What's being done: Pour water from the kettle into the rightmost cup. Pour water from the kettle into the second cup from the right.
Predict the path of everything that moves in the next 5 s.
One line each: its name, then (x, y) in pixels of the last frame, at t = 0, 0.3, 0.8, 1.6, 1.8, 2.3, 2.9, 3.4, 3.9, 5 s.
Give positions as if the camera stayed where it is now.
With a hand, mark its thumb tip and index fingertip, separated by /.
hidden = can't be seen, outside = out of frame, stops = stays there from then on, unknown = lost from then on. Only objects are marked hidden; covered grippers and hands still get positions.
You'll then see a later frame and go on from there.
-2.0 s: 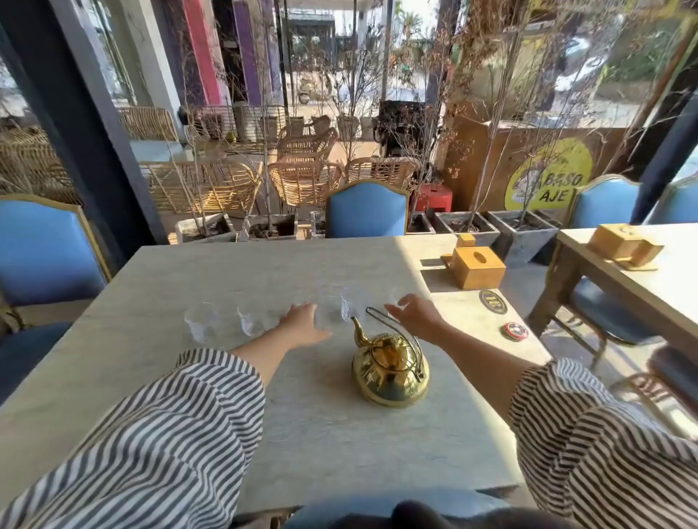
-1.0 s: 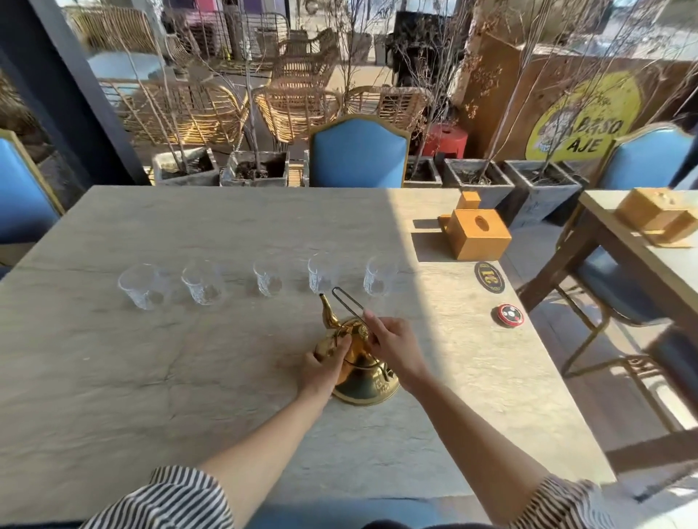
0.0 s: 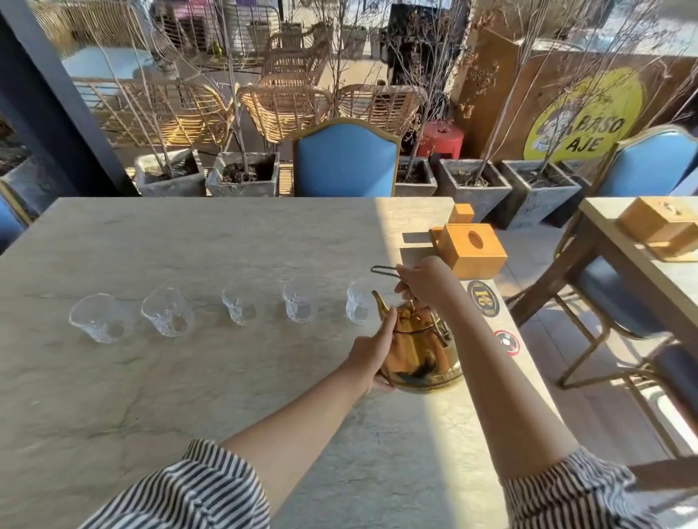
golden kettle: (419, 349) (424, 339) (432, 336) (444, 329) (440, 332) (422, 345) (390, 331) (339, 340) (345, 335) (369, 326)
left hand: (398, 307)/(395, 346) (404, 298)/(404, 341) (412, 291)/(420, 339) (420, 282)/(430, 336) (416, 289)/(427, 339) (407, 298)/(406, 340) (366, 284)/(364, 327) (318, 295)/(324, 338) (319, 292)/(335, 340) (338, 281)/(365, 326)
right hand: (400, 266)/(398, 295) (399, 255)/(401, 285) (408, 251)/(409, 280) (416, 238)/(420, 266) (414, 245)/(417, 275) (405, 259)/(408, 291) (367, 243)/(369, 273) (316, 255)/(318, 286) (317, 252)/(320, 276) (338, 234)/(341, 251)

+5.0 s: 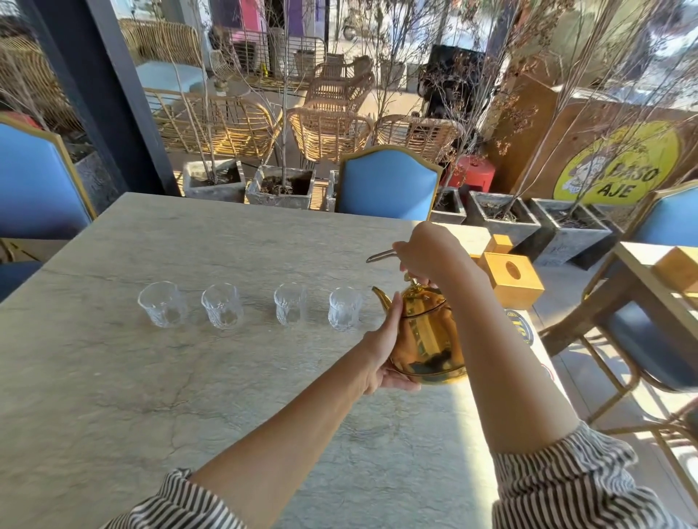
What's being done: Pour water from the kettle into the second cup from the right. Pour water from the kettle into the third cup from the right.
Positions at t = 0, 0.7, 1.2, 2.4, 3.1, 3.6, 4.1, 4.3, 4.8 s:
golden kettle: (426, 336) (420, 343) (407, 348) (341, 345) (347, 334) (352, 325) (360, 315) stops
left hand: (402, 291)/(416, 337) (405, 295)/(391, 338) (393, 304)/(379, 345) (322, 303)/(325, 343) (323, 295)/(338, 339) (327, 289)/(346, 332) (333, 284)/(353, 326) stops
right hand: (406, 248)/(405, 264) (399, 250)/(407, 271) (402, 267)/(414, 298) (325, 261)/(334, 289) (319, 251)/(328, 268) (322, 244)/(328, 255) (329, 231)/(335, 240) (331, 230)/(338, 243) (327, 225)/(335, 234)

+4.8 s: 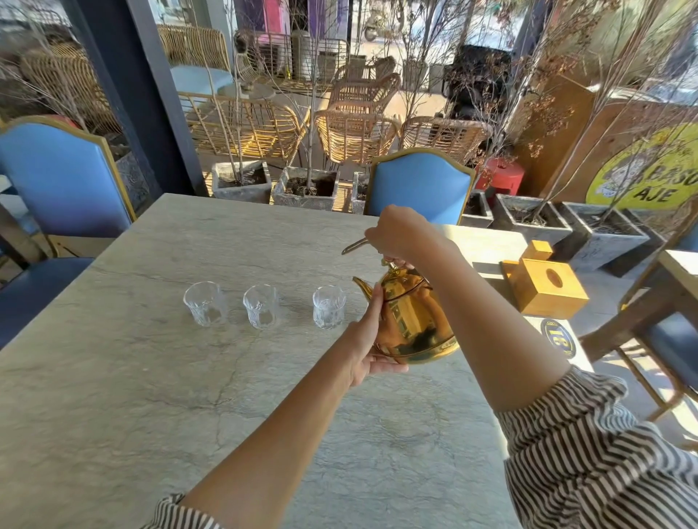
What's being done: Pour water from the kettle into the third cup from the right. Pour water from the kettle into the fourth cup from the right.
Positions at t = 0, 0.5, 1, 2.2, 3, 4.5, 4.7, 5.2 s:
golden kettle: (412, 319) (395, 340) (362, 346) (299, 333) (303, 310) (311, 327) (301, 334) (276, 323)
left hand: (382, 286)/(400, 327) (377, 308)/(378, 343) (353, 314)/(332, 341) (280, 297)/(294, 339) (279, 281)/(296, 320) (285, 293)/(304, 336) (284, 302)/(292, 343) (247, 290)/(261, 329)
right hand: (379, 231)/(388, 240) (378, 254)/(390, 284) (363, 265)/(375, 299) (275, 247)/(280, 267) (269, 228)/(273, 243) (283, 244)/(291, 263) (286, 254)/(295, 280) (256, 243)/(270, 273)

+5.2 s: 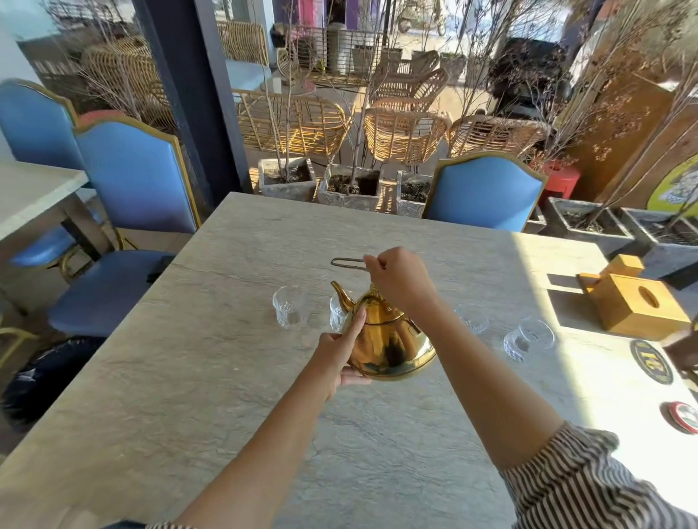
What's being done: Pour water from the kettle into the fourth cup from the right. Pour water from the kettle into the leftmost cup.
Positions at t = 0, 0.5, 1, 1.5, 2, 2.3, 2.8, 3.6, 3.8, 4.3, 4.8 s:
golden kettle: (388, 337) (356, 332) (350, 322) (356, 314) (364, 307) (367, 302) (368, 298) (359, 337) (383, 357) (478, 434) (530, 458)
left hand: (372, 305)/(359, 338) (332, 303)/(342, 339) (323, 298)/(339, 327) (328, 294)/(348, 324) (334, 289)/(355, 318) (337, 285)/(358, 313) (337, 280)/(361, 309) (348, 316)/(322, 331) (375, 337)/(345, 349) (479, 416)/(430, 423) (535, 449)/(473, 438)
right hand: (370, 255)/(381, 285) (325, 252)/(331, 270) (307, 243)/(311, 253) (313, 237)/(313, 247) (312, 225)/(317, 234) (317, 218)/(321, 229) (320, 213)/(326, 225) (353, 264)/(365, 298) (380, 283)/(395, 319) (484, 367)/(508, 408) (551, 404)/(568, 442)

